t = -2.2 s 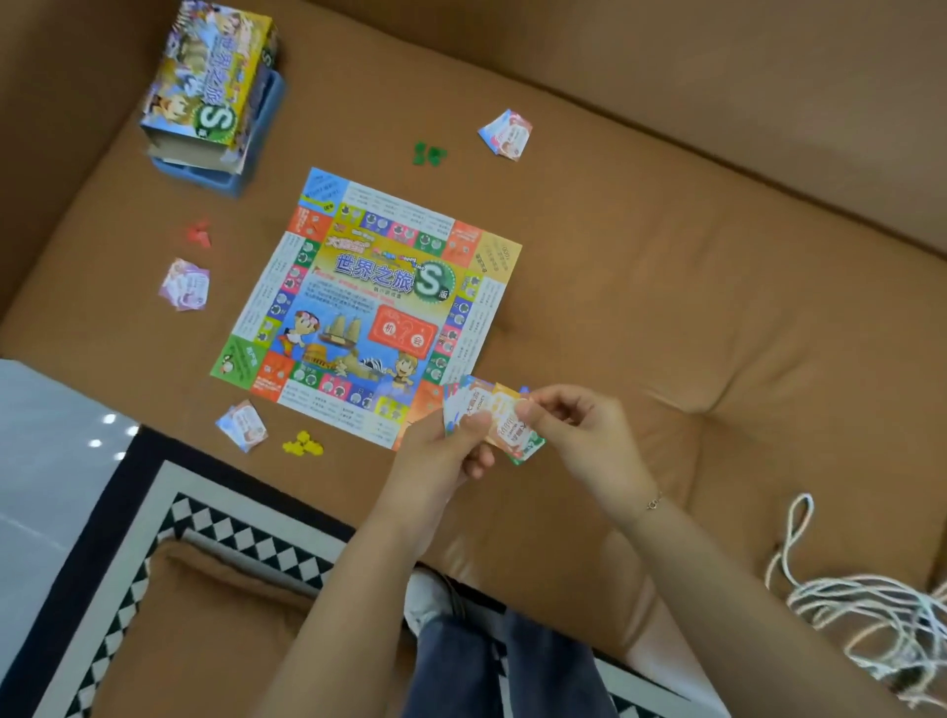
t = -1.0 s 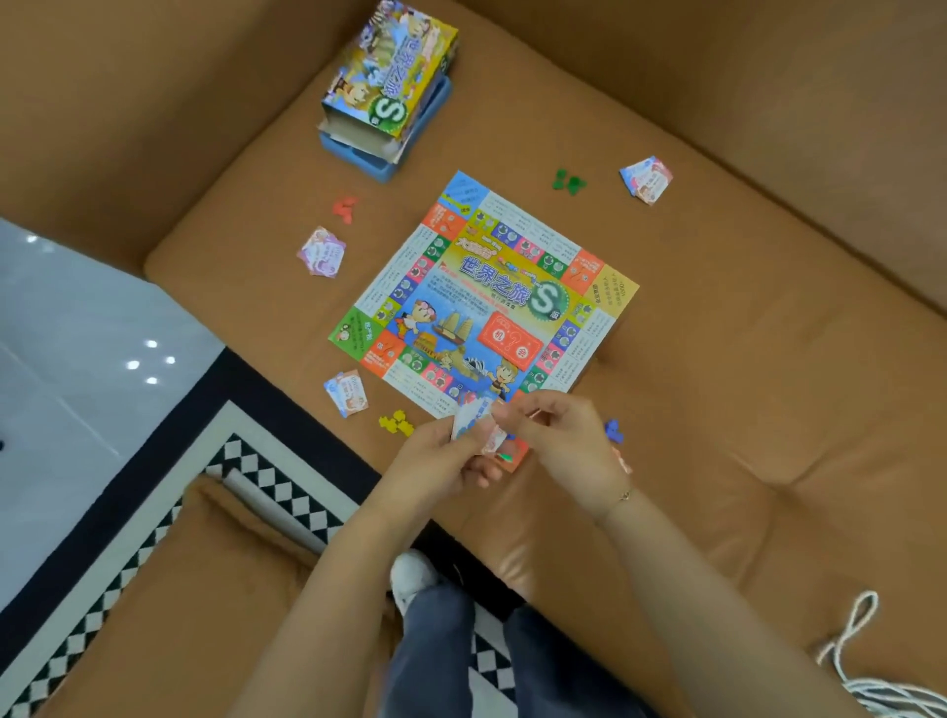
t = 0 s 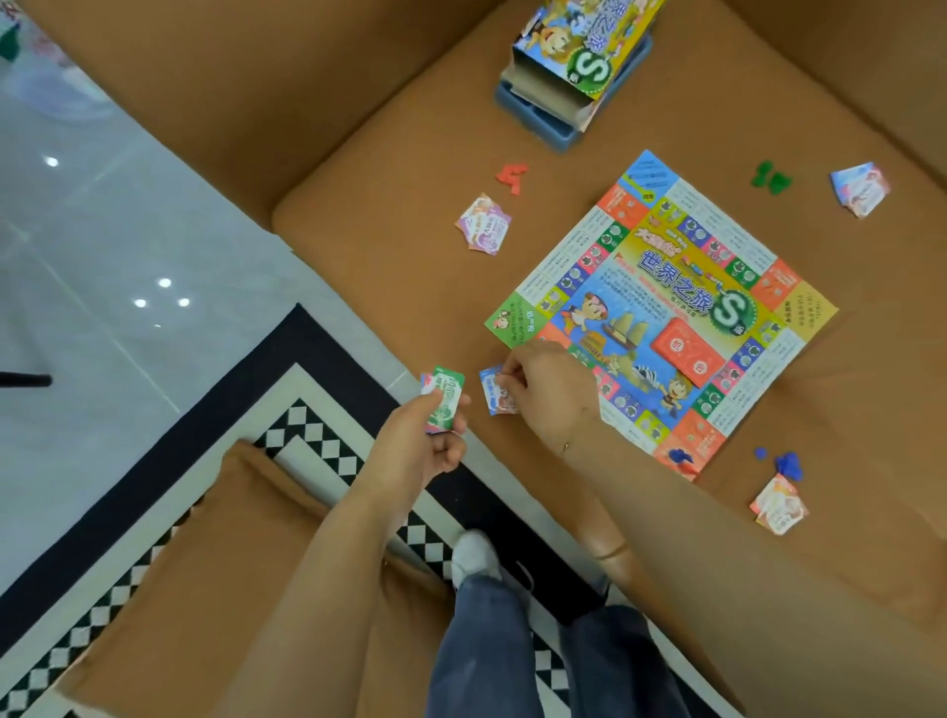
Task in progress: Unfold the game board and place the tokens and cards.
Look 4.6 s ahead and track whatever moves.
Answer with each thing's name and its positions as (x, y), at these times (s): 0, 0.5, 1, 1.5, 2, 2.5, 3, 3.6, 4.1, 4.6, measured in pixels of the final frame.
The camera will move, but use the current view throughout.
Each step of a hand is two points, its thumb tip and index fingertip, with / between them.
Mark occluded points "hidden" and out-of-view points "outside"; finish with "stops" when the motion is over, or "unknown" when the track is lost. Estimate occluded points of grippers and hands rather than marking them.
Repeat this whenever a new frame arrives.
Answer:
stack of small game cards: (441, 400) (476, 369) (447, 244) (402, 224) (424, 218) (616, 203) (818, 205) (825, 220) (879, 273) (909, 396)
green game card: (445, 397) (504, 372) (477, 264) (470, 223) (486, 225) stops
blue and orange game card: hidden hidden hidden (415, 219) (439, 215) (664, 201) (864, 207) (868, 184) stops
pink game card: hidden hidden hidden hidden hidden hidden hidden (846, 210) (926, 278) outside
left hand: (442, 388)/(473, 402) (502, 374)/(512, 380) (467, 248)/(480, 259) (420, 224)/(429, 227) (445, 219)/(450, 222) (636, 212)/(645, 227) (849, 226)/(854, 225) (825, 214)/(860, 234) (905, 275)/(905, 296) (933, 414)/(942, 436)
right hand: (502, 366)/(507, 367) (511, 338)/(512, 355) (480, 244)/(492, 262) (470, 209)/(480, 218) (479, 153)/(495, 160) (674, 198)/(674, 209) (855, 210)/(863, 209) (874, 195)/(878, 191) (946, 284)/(921, 292) (945, 414)/(938, 425)

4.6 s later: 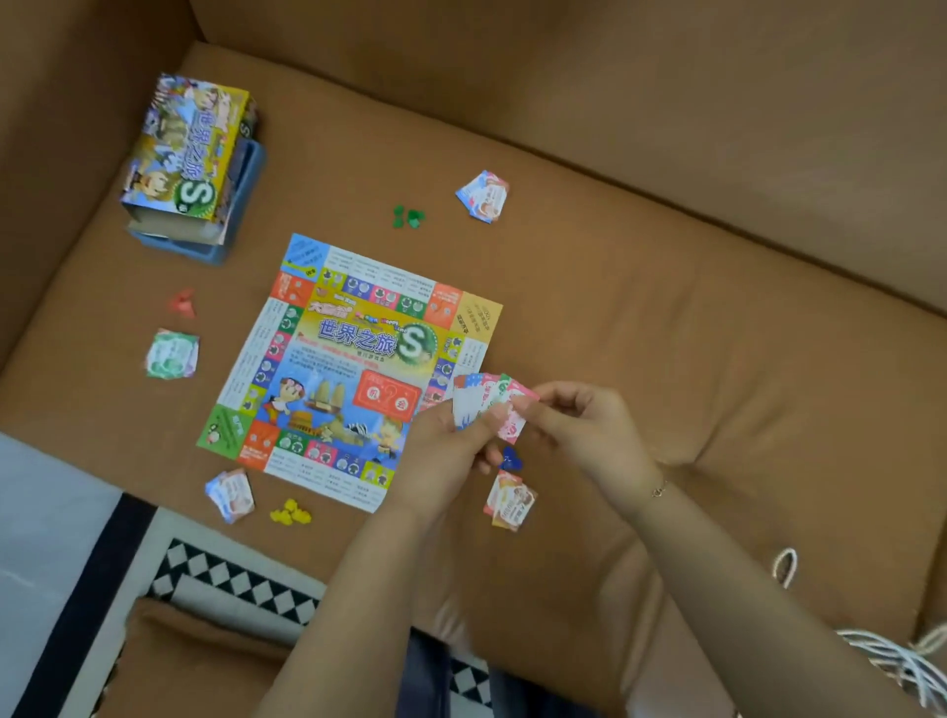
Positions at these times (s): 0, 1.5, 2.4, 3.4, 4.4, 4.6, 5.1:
stack of small game cards: (473, 400) (347, 500) (121, 535) (111, 476) (62, 352) (80, 350) (243, 321)
pink game card: (509, 410) hidden (520, 511) stops
red game card: hidden (375, 499) (220, 497) (233, 493) stops
blue game card: hidden hidden (129, 529) (124, 470) (169, 358) stops
blue game card: hidden hidden hidden hidden (32, 346) (53, 343) (243, 311)
left hand: (503, 405)/(504, 425) (380, 511)/(387, 500) (148, 531)/(158, 528) (138, 476)/(156, 474) (75, 357)/(95, 356) (88, 355)/(116, 355) (272, 331)/(278, 332)
right hand: (516, 399)/(515, 411) (390, 494)/(391, 498) (233, 484)/(238, 491) (135, 457)/(149, 461) (185, 342)/(190, 342) (151, 334)/(176, 329) (272, 306)/(279, 313)

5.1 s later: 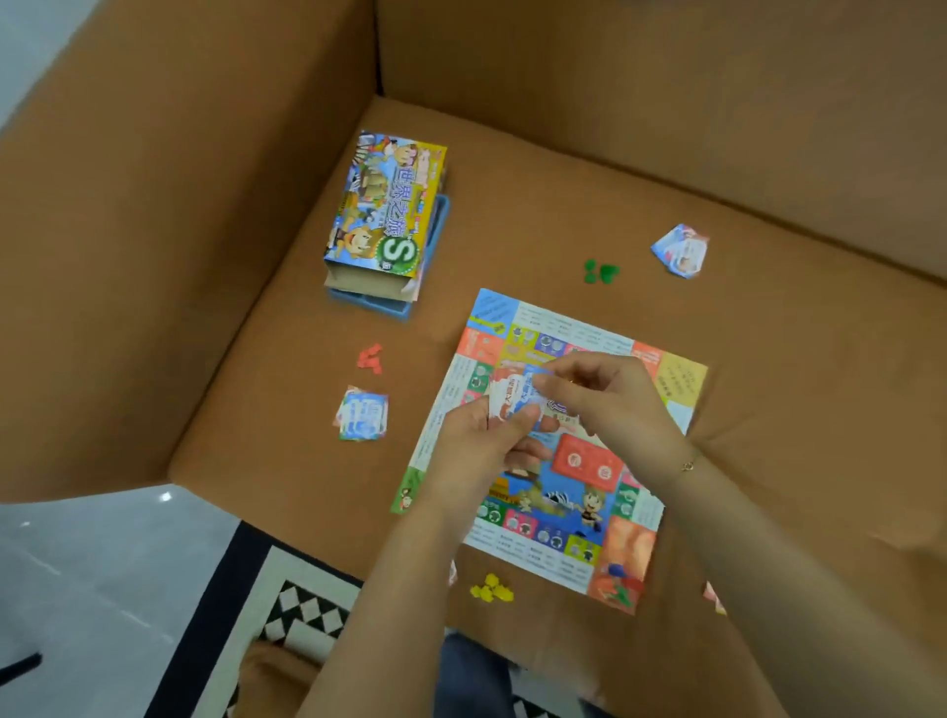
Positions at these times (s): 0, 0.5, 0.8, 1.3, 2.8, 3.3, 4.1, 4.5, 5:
stack of small game cards: (506, 395) (677, 346) (675, 330) (633, 325) (718, 496) (693, 520) (806, 630) (930, 676) (885, 614)
blue game card: (528, 391) (701, 358) (703, 345) (697, 285) (702, 251) stops
red game card: hidden hidden hidden hidden (759, 523) (756, 561) (752, 584) (750, 595) (750, 595)
left hand: (539, 407)/(546, 408) (700, 354)/(701, 372) (704, 339)/(700, 348) (652, 336)/(660, 341) (740, 507)/(752, 518) (719, 532)/(723, 546) (812, 608)/(847, 659) (925, 668)/(923, 681) (873, 614)/(880, 592)
right hand: (535, 379)/(536, 385) (695, 344)/(707, 349) (699, 331)/(707, 338) (711, 271)/(716, 279) (793, 508)/(784, 494) (773, 550)/(778, 558) (905, 652)/(902, 632) outside (916, 648)/(892, 600)

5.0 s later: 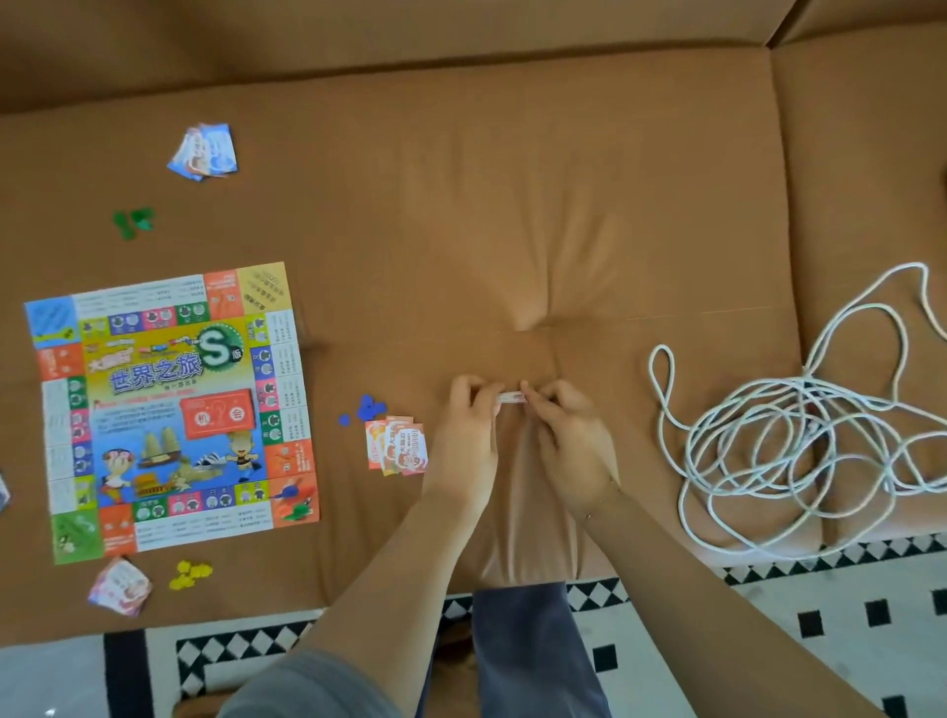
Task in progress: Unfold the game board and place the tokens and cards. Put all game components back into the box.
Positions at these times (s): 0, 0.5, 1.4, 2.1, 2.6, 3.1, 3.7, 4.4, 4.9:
stack of small game cards: (512, 397) (509, 400) (505, 428) stops
left hand: (493, 405)/(504, 381) (486, 399)/(495, 363) (433, 410)/(456, 395) outside outside outside outside outside outside
right hand: (538, 411)/(517, 381) (530, 397)/(524, 398) (505, 388)/(502, 373) outside outside outside outside outside outside

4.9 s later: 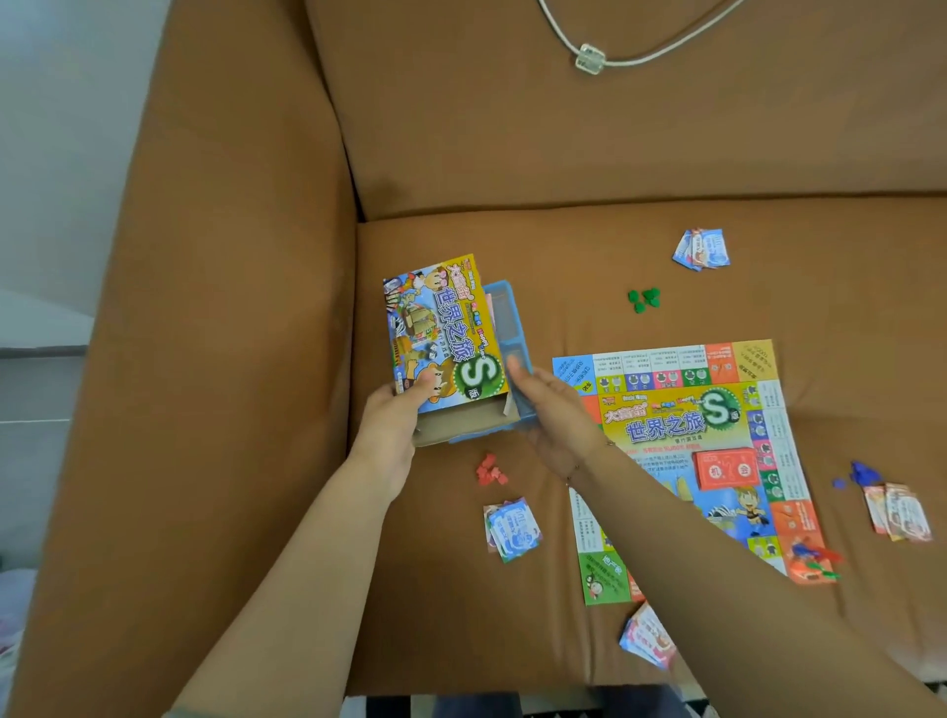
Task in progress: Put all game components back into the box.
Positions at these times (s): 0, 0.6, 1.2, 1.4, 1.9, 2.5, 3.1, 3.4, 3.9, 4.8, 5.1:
colorful cardboard game box: (444, 335) (440, 328) (452, 305) (475, 325) (489, 353) (480, 371) (461, 340) (464, 350) (453, 340) (467, 346) (480, 356)
blue plastic tray with paper sheet: (496, 364) (509, 349) (564, 481) (574, 489) (592, 508) (608, 508) (572, 476) (554, 462) (535, 446) (524, 416) (520, 407)
left hand: (440, 373)/(440, 373) (432, 368)/(431, 363) (457, 338)/(447, 340) (477, 361)/(461, 362) (503, 393)/(479, 384) (499, 435)/(488, 392) (487, 441)/(479, 375) (507, 433)/(482, 388) (504, 426)/(472, 372) (513, 415)/(492, 371) (493, 410)/(486, 373)
right hand: (504, 361)/(494, 367) (525, 357)/(522, 356) (606, 465)/(582, 453) (613, 473)/(587, 462) (631, 489)/(612, 489) (650, 487)/(620, 483) (614, 466)/(593, 457) (593, 449)/(576, 436) (586, 460)/(573, 462) (551, 421)/(531, 398) (586, 403)/(584, 374)

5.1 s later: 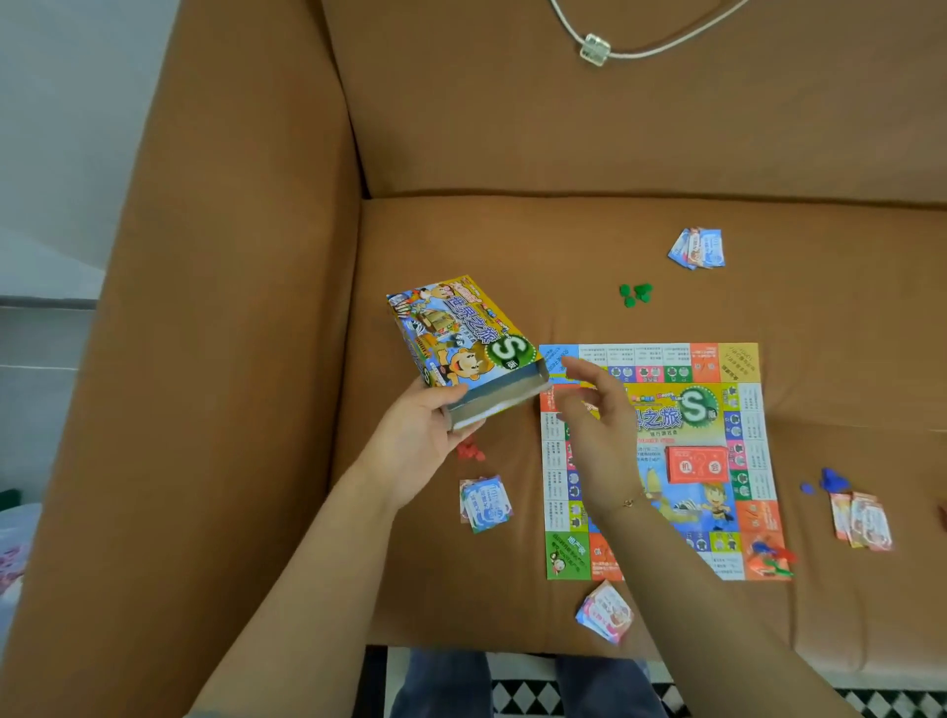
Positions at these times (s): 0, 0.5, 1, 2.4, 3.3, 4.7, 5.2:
colorful cardboard game box: (463, 338) (446, 339) (435, 334) (434, 354) (435, 349) (432, 323) (437, 315)
blue plastic tray with paper sheet: (496, 388) (464, 359) (428, 326) hidden hidden hidden hidden
left hand: (469, 389)/(467, 353) (391, 343)/(406, 319) (374, 329)/(401, 321) (383, 334)/(409, 339) (408, 352)/(405, 326) (417, 308)/(421, 302) (403, 325)/(412, 299)
right hand: (558, 390)/(557, 361) (486, 321)/(491, 311) (476, 326)/(483, 317) (476, 328)/(487, 330) (438, 342)/(472, 329) (447, 310)/(451, 292) (451, 307)/(456, 286)

